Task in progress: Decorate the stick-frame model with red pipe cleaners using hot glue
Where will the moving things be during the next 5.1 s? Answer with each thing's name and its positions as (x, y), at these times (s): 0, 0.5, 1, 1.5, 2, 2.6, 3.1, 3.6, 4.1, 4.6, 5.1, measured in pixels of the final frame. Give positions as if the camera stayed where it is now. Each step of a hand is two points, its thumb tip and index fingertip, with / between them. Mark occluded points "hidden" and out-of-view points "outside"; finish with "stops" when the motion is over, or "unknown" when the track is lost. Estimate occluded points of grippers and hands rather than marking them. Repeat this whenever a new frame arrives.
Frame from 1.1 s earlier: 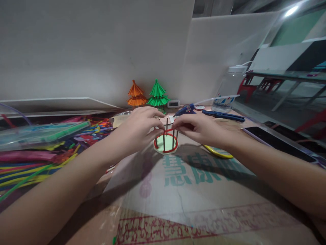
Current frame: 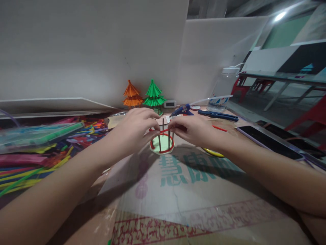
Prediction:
long red pipe cleaner: (164, 131) (164, 132) (163, 132) (163, 131) (163, 131) (164, 131) (163, 132) (163, 132) (162, 132) (162, 132) (170, 123)
left hand: (161, 131)/(160, 132) (163, 132)/(162, 131) (161, 133)/(162, 132) (160, 129)/(161, 131) (160, 129)/(160, 132) (164, 133)/(166, 125) (166, 134)/(172, 122) (168, 134)/(171, 124) (159, 133)/(160, 133) (159, 133)/(159, 133) (169, 129)/(177, 120)
right hand: (172, 128)/(169, 130) (171, 129)/(168, 132) (172, 129)/(167, 132) (173, 129)/(168, 131) (173, 129)/(168, 131) (172, 131)/(168, 132) (171, 130)/(168, 134) (170, 131)/(167, 134) (172, 129)/(167, 132) (170, 131)/(170, 134) (176, 121)/(174, 122)

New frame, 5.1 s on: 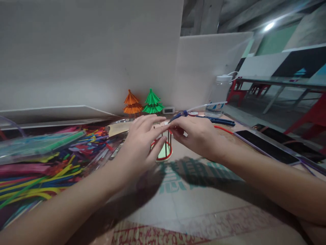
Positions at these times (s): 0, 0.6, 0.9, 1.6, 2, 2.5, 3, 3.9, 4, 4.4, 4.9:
long red pipe cleaner: (168, 129) (175, 132) (174, 118) (162, 93) (160, 99) (177, 126) (180, 126) (191, 139) stops
scissors with red and yellow handles: (202, 153) (202, 153) (202, 153) (202, 137) (202, 131) (193, 148) stops
left hand: (165, 137)/(173, 127) (178, 148)/(180, 129) (167, 128)/(162, 134) (147, 109)/(145, 115) (150, 112)/(147, 118) (169, 137)/(166, 143) (169, 137)/(167, 142) (144, 139)/(142, 140) (144, 140)/(143, 137) (146, 146)/(149, 145) (153, 151)/(153, 152)
right hand: (173, 128)/(171, 130) (183, 126)/(181, 129) (194, 116)/(191, 109) unknown

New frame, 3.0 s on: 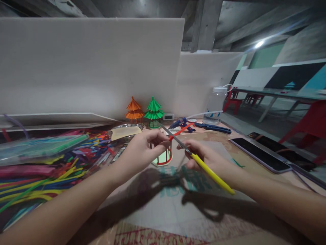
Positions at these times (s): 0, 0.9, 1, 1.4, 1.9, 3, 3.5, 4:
long red pipe cleaner: (179, 132) (190, 145) (190, 145) (190, 145) (190, 145) hidden hidden hidden
blue hot glue gun: (180, 123) (180, 123) (180, 123) (179, 123) (180, 120) (187, 133) (186, 136) (187, 136)
left hand: (170, 142)/(169, 147) (146, 144)/(144, 145) (146, 145)/(144, 142) (147, 150)/(150, 149) (154, 156)/(153, 157) (152, 156)/(151, 160) stops
right hand: (179, 164)/(175, 151) (194, 145)/(191, 142) (191, 138)/(189, 133) (180, 129)/(184, 124) (182, 126)/(183, 125) (181, 139)/(186, 146) (180, 141)/(187, 146) (180, 144)/(185, 145)

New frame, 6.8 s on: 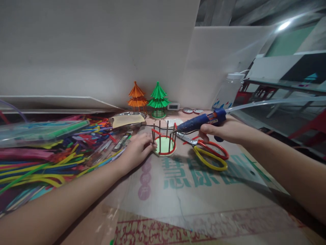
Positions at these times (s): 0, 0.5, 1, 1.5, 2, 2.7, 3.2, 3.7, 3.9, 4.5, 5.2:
short red pipe cleaner piece: hidden hidden hidden hidden hidden hidden (159, 117) (166, 120) (165, 119) (164, 125) (162, 133)
blue hot glue gun: (202, 122) (201, 121) (201, 122) (201, 122) (198, 105) (184, 115) stops
left hand: (155, 145)/(153, 149) (155, 145)/(153, 149) (155, 145)/(153, 149) (155, 144)/(153, 149) (156, 146)/(155, 149) (142, 137)/(150, 138) (160, 118)/(161, 92) (166, 122)/(169, 107) (163, 121)/(160, 125) (161, 126)/(161, 127) (158, 132)/(159, 133)
right hand: (196, 130)/(204, 137) (194, 130)/(204, 135) (194, 130)/(198, 130) (194, 130)/(202, 133) (191, 111)/(191, 112) (188, 120)/(190, 117) (183, 109)/(179, 110) (171, 117)/(169, 120) (171, 117)/(169, 119) (167, 123)/(166, 126) (165, 128)/(166, 132)

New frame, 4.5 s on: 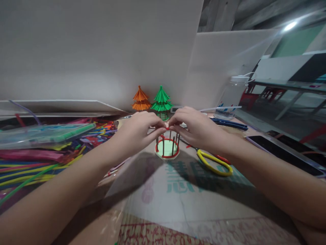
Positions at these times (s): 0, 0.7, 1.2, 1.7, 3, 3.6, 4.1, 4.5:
short red pipe cleaner piece: (168, 129) (165, 136) (164, 137) (165, 137) (170, 136) stops
left hand: (164, 130)/(164, 131) (161, 135)/(163, 136) (162, 135)/(163, 137) (162, 135)/(162, 137) (169, 131)/(169, 129) (169, 135)/(171, 132) (168, 134)/(166, 135) (167, 135)/(167, 136)
right hand: (170, 126)/(169, 129) (168, 131)/(169, 136) (168, 130)/(168, 135) (168, 131)/(168, 136) (178, 148)/(175, 146) (171, 147)/(178, 159) stops

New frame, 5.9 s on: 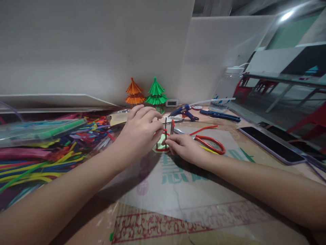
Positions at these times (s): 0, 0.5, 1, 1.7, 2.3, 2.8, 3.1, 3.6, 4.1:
left hand: (160, 128)/(162, 131) (160, 129)/(160, 132) (157, 120)/(159, 121) (162, 131)/(163, 131) (162, 134)/(164, 129) (155, 129)/(156, 128) (158, 131)/(158, 129) (158, 131)/(156, 129) (158, 131)/(155, 131)
right hand: (165, 141)/(171, 151) (165, 140)/(171, 151) (165, 141)/(165, 147) (165, 141)/(167, 149) stops

